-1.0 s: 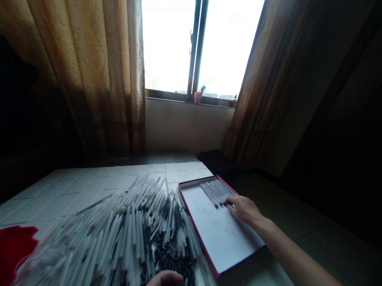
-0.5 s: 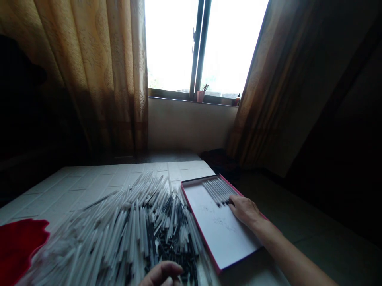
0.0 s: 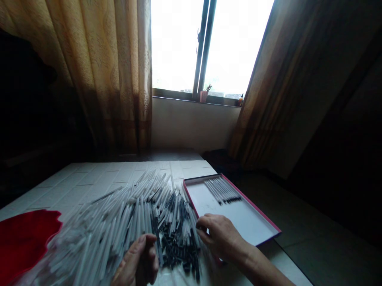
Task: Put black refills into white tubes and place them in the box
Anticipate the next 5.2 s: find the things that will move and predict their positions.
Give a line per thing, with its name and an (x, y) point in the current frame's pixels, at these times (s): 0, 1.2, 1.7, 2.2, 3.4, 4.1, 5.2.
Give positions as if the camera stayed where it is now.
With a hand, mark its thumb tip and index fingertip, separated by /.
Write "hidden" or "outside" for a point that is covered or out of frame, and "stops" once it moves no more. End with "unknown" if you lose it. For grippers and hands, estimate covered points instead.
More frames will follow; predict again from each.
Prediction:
white translucent pen tube: hidden hidden hidden (155, 221) (158, 224) (154, 217) (131, 243)
left hand: (147, 236)/(152, 239) (113, 220)/(126, 228) (120, 220)/(131, 228) unknown
right hand: (201, 233)/(197, 236) (154, 248)/(152, 238) (151, 243)/(153, 236) (168, 232)/(166, 230) (172, 223)/(166, 222) (169, 217)/(162, 215) (147, 270)/(136, 272)

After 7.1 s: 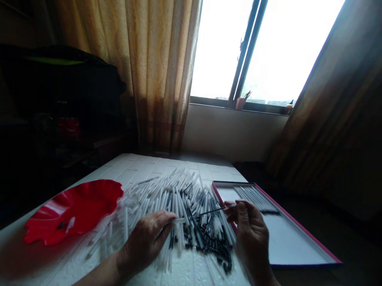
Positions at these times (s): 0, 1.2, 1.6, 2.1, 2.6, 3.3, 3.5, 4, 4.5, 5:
white translucent pen tube: (176, 221) (177, 241) (182, 249) (179, 241) (185, 238) (186, 245) stops
small black pen tip: hidden hidden hidden hidden (198, 224) (196, 233) (195, 235) (196, 239) stops
left hand: (171, 223)/(178, 221) (184, 235)/(187, 239) (188, 248)/(189, 250) (187, 237)/(184, 242) (186, 242)/(184, 246) (190, 248)/(187, 251) (191, 248)/(188, 253) (190, 250)/(187, 259) stops
right hand: (237, 202)/(234, 204) (218, 211)/(209, 205) (231, 244)/(228, 256) (216, 236)/(212, 242) (201, 228)/(198, 228) (196, 234)/(195, 232) (197, 238)/(194, 234) (197, 234)/(203, 246) (198, 234)/(195, 236) (196, 236)/(201, 247)

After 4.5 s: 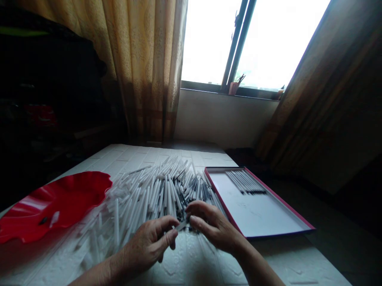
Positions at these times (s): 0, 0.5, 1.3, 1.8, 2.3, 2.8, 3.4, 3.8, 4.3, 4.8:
white translucent pen tube: (178, 228) (179, 229) (179, 228) (179, 228) (180, 228) (180, 229) (180, 228) (181, 229) (180, 229) (183, 222)
small black pen tip: (188, 220) (188, 222) (188, 221) (188, 220) (189, 222) (189, 221) (188, 222) (189, 223) (188, 223) (196, 211)
right hand: (190, 217)/(186, 219) (188, 219)/(192, 228) (190, 221)/(188, 223) (191, 222)/(189, 223) (191, 222)/(191, 228) (191, 222)/(190, 225) (189, 224)/(187, 224) (189, 219)/(194, 231) (190, 219)/(191, 227) (195, 209)/(197, 217)

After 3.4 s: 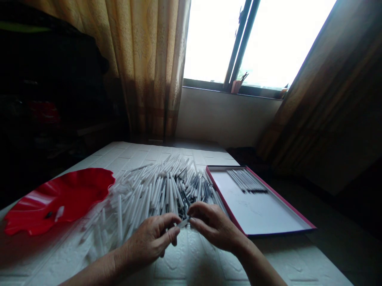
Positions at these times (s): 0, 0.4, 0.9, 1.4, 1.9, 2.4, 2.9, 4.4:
white translucent pen tube: (181, 225) (182, 226) (181, 225) (184, 219) (183, 219) (190, 217) (193, 212) (194, 204)
small black pen tip: (189, 218) (190, 220) (190, 219) (198, 208) (197, 211) (210, 207) (210, 200) hidden
left hand: (182, 230)/(182, 233) (181, 230)/(182, 233) (183, 230)/(182, 233) (182, 224)/(176, 235) (184, 226)/(175, 233) (184, 225)/(180, 233) (181, 226)/(179, 236) (137, 222)/(138, 199)
right hand: (191, 220)/(189, 221) (191, 216)/(195, 228) (191, 216)/(193, 224) (196, 206)/(198, 214) (194, 210)/(194, 210) (195, 215)/(193, 211) (214, 196)/(207, 195) (195, 205)/(200, 216)

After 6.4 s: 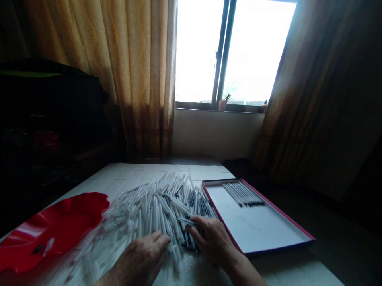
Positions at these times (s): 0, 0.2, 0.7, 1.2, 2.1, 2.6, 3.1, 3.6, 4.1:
white translucent pen tube: (191, 222) (191, 222) (187, 224) (184, 228) (182, 236) (179, 241) (177, 244) (175, 250) (173, 253)
left hand: (160, 248)/(171, 247) (162, 254)/(181, 239) (166, 252)/(177, 248) (166, 246)/(168, 248) (165, 240)/(167, 240) (165, 243)/(170, 241) (166, 246)/(172, 249) (165, 251)/(159, 272) (165, 255)/(155, 277)
right hand: (190, 227)/(188, 229) (190, 226)/(188, 223) (188, 227)/(189, 234) (187, 231)/(184, 234) (186, 238)/(183, 242) (184, 244)/(181, 247) (183, 248)/(181, 253) (182, 251)/(183, 260) (181, 254)/(183, 266)

